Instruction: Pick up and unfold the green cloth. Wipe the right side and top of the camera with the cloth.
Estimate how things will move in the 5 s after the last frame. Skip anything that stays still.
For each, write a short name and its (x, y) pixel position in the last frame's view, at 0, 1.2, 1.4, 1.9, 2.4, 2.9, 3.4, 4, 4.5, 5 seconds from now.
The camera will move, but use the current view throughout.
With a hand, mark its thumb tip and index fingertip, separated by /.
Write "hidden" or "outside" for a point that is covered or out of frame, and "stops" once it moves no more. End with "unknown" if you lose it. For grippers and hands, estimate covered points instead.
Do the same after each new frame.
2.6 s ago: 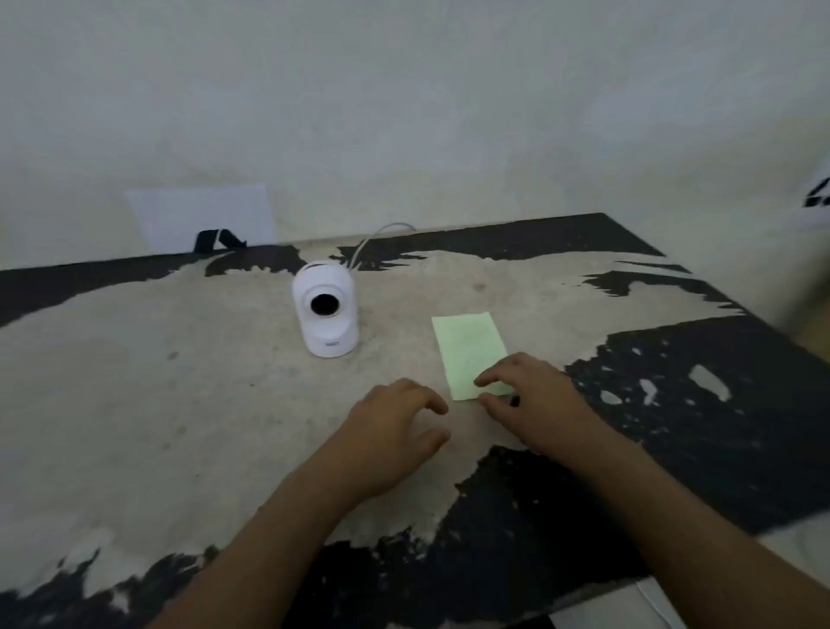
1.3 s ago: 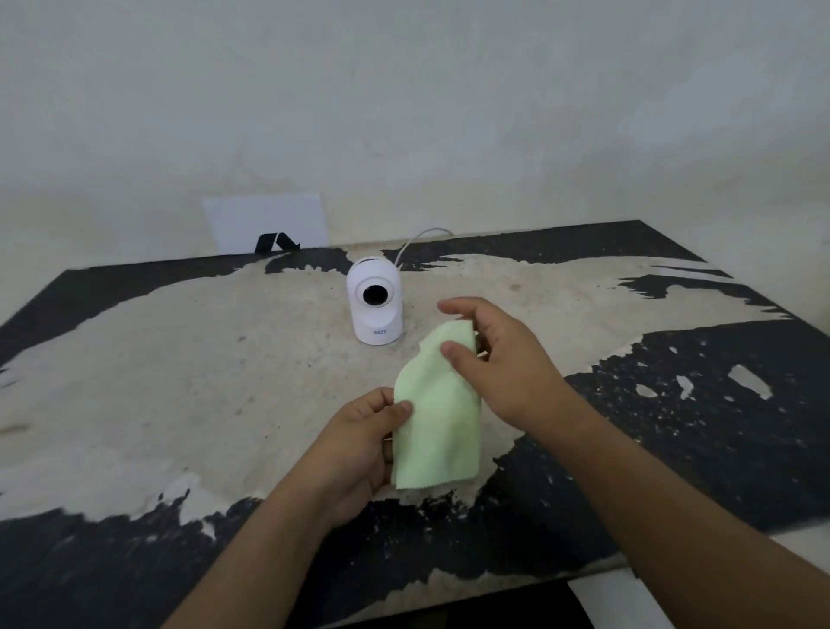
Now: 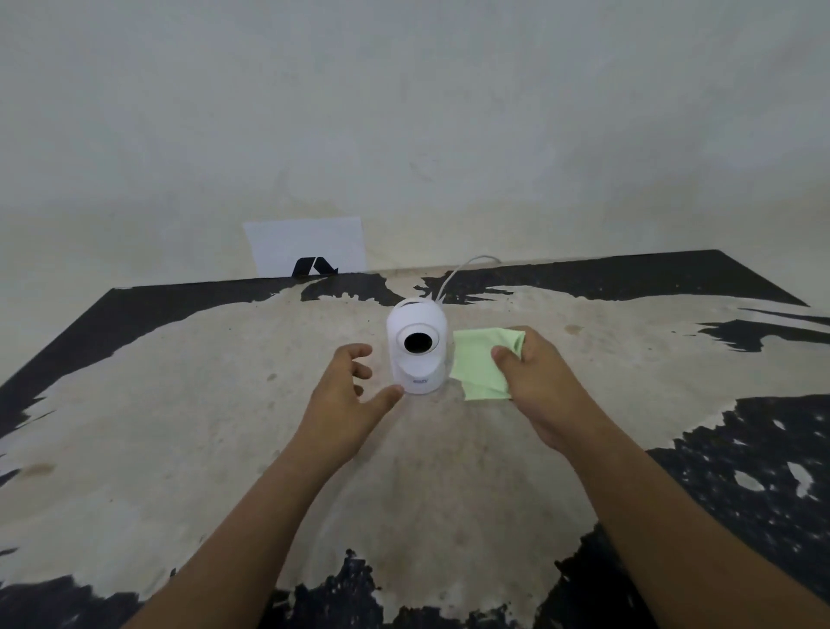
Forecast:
green cloth: (485, 363) (436, 365) (438, 356) (441, 334) (450, 386) (415, 385) (360, 353) (392, 316) (395, 319) (394, 328)
left hand: (402, 384)/(372, 347) (430, 379)/(398, 327) (429, 381)/(396, 328) (429, 383)/(400, 334) (421, 388)/(384, 330) (391, 388)/(396, 379) (353, 356)/(357, 342) (393, 327)/(399, 296) (401, 338)/(399, 296) (394, 343)/(394, 300)
right hand: (496, 346)/(488, 342) (444, 308)/(429, 309) (435, 294)/(433, 288) (452, 284)/(422, 302) (461, 376)/(446, 373) (427, 347)/(423, 344) (425, 310)/(426, 296) stops

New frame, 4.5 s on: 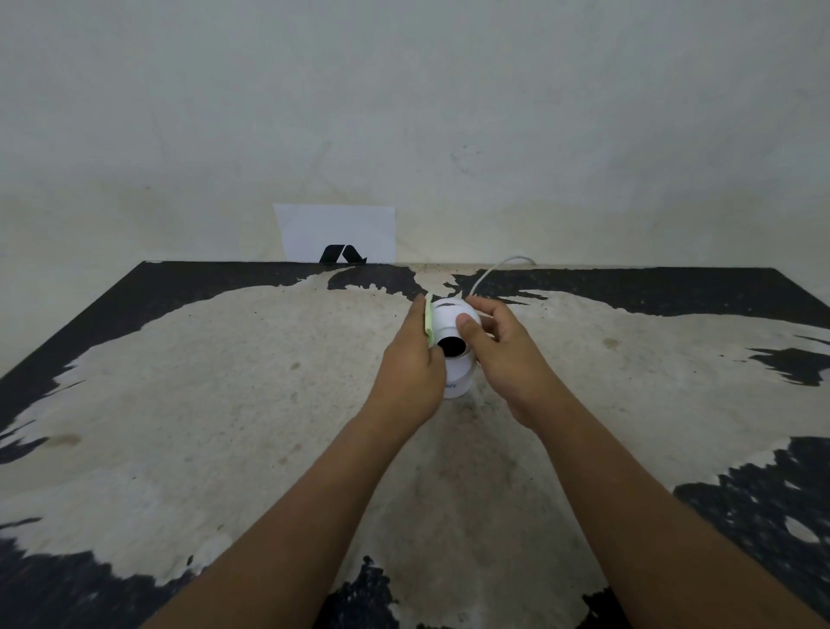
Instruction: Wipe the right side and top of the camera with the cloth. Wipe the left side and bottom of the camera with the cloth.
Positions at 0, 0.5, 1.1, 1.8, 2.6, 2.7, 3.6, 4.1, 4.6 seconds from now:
green cloth: (428, 320) (426, 330) (442, 417) (481, 260) (410, 327) (418, 307) (437, 289) (464, 322) (489, 353)
left hand: (434, 341)/(433, 296) (426, 346)/(428, 300) (428, 406)/(457, 406) (447, 343)/(414, 292) (461, 382)/(420, 332) (461, 382)/(423, 329) (461, 381)/(425, 331) (458, 383)/(424, 335) (458, 387)/(424, 338)
right hand: (463, 315)/(464, 298) (463, 315)/(464, 299) (464, 315)/(459, 302) (504, 256)/(500, 265) (417, 306)/(415, 317) (430, 291)/(427, 310) (441, 281)/(438, 303) (399, 291)/(426, 331) (481, 376)/(466, 364)

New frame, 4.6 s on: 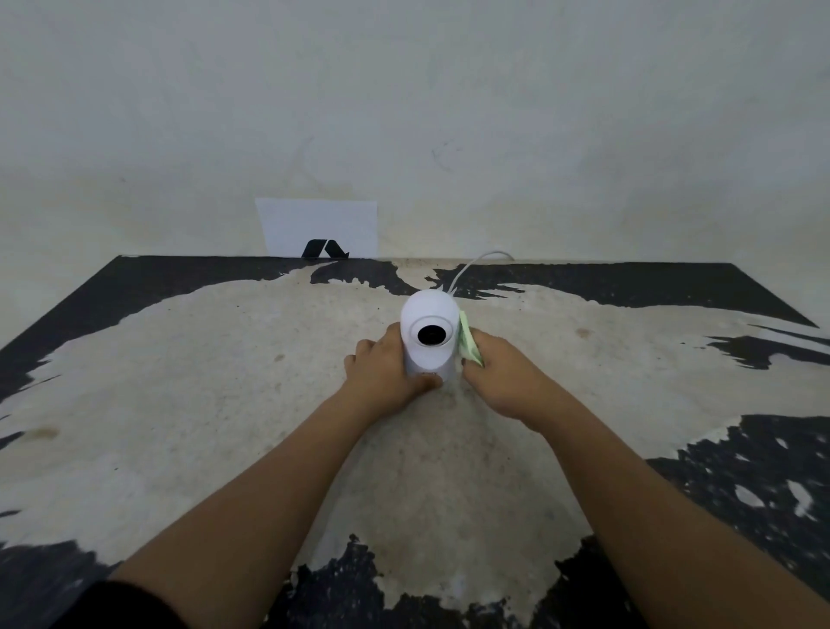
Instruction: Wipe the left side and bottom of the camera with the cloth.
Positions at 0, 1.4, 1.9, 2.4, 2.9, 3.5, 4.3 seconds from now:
green cloth: (468, 341) (442, 372) (448, 365) (447, 378) (425, 368) (461, 372) (434, 396)
left hand: (440, 375)/(406, 329) (440, 349)/(404, 329) (435, 351)/(404, 328) (443, 358)/(404, 328) (414, 352)/(402, 328) (459, 355)/(402, 327) (423, 386)/(433, 361)
right hand: (461, 363)/(446, 352) (437, 292)/(430, 288) (435, 292)/(430, 286) (436, 293)/(431, 287) (437, 293)/(430, 288) (438, 293)/(432, 288) (436, 393)/(435, 390)

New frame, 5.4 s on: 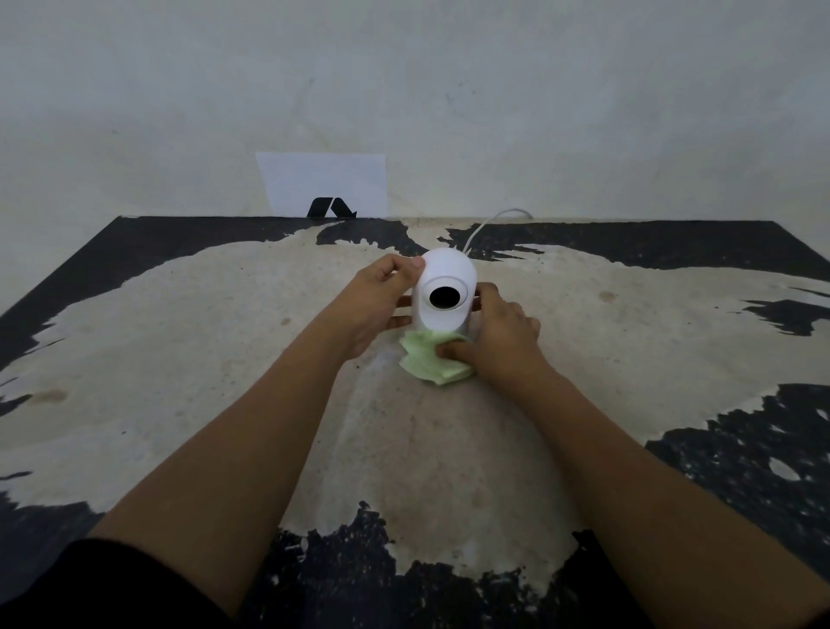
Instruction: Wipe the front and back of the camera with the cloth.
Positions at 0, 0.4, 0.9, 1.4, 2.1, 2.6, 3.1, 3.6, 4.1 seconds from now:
green cloth: (431, 357) (468, 347) (420, 356) (467, 346) (469, 348) (437, 314) (448, 276) (453, 323) (450, 302)
left hand: (420, 258)/(425, 277) (419, 260)/(424, 277) (420, 259)/(424, 274) (420, 260)/(425, 276) (404, 269)/(394, 267) (420, 322)/(418, 308) (441, 275)/(414, 264) (446, 311)/(428, 259) (441, 293)/(425, 262)
right hand: (439, 348)/(468, 297) (461, 331)/(465, 301) (422, 349)/(463, 302) (463, 332)/(471, 316) (483, 338)/(485, 343) (475, 273)/(467, 272) (465, 257)/(454, 250) (452, 250)/(451, 250) (451, 250)/(452, 251)

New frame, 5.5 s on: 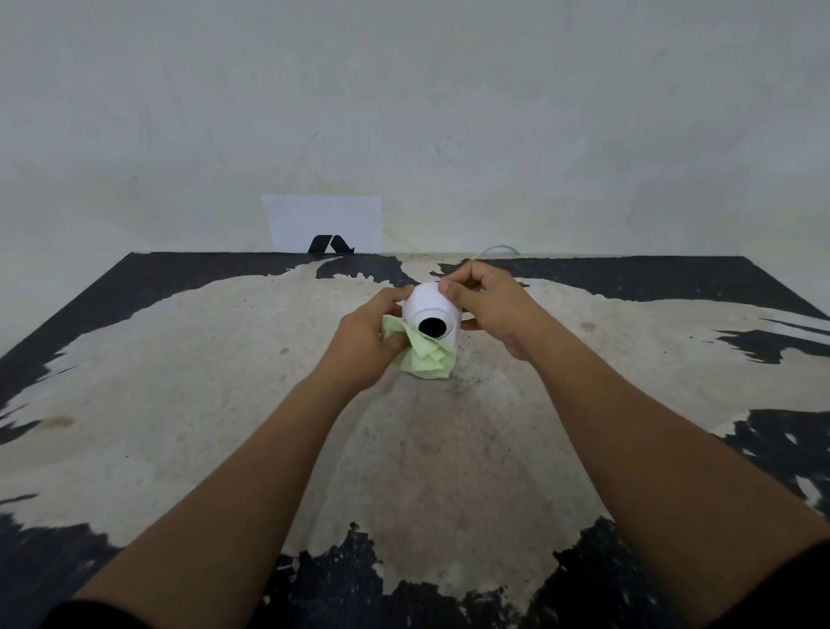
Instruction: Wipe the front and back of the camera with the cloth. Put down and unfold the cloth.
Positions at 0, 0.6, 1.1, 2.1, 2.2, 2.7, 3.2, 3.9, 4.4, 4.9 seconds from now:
green cloth: (423, 350) (426, 337) (439, 305) hidden hidden (473, 329) (500, 382) (533, 421) (554, 411) (576, 421)
left hand: (405, 334)/(414, 295) (413, 328)/(413, 306) (421, 266)/(426, 281) (416, 298)/(391, 271) (416, 298)/(393, 273) (414, 300)/(393, 284) (485, 369)/(500, 374) (525, 397)/(522, 401) (579, 405)/(549, 406) (524, 378)/(530, 398)
right hand: (440, 283)/(442, 287) (446, 284)/(441, 283) (444, 283)/(447, 270) (452, 251)/(418, 293) (455, 254)/(418, 291) (476, 322)/(463, 302) (510, 361)/(486, 357) (579, 379)/(521, 399) (569, 397)/(542, 405) (614, 389)/(596, 389)

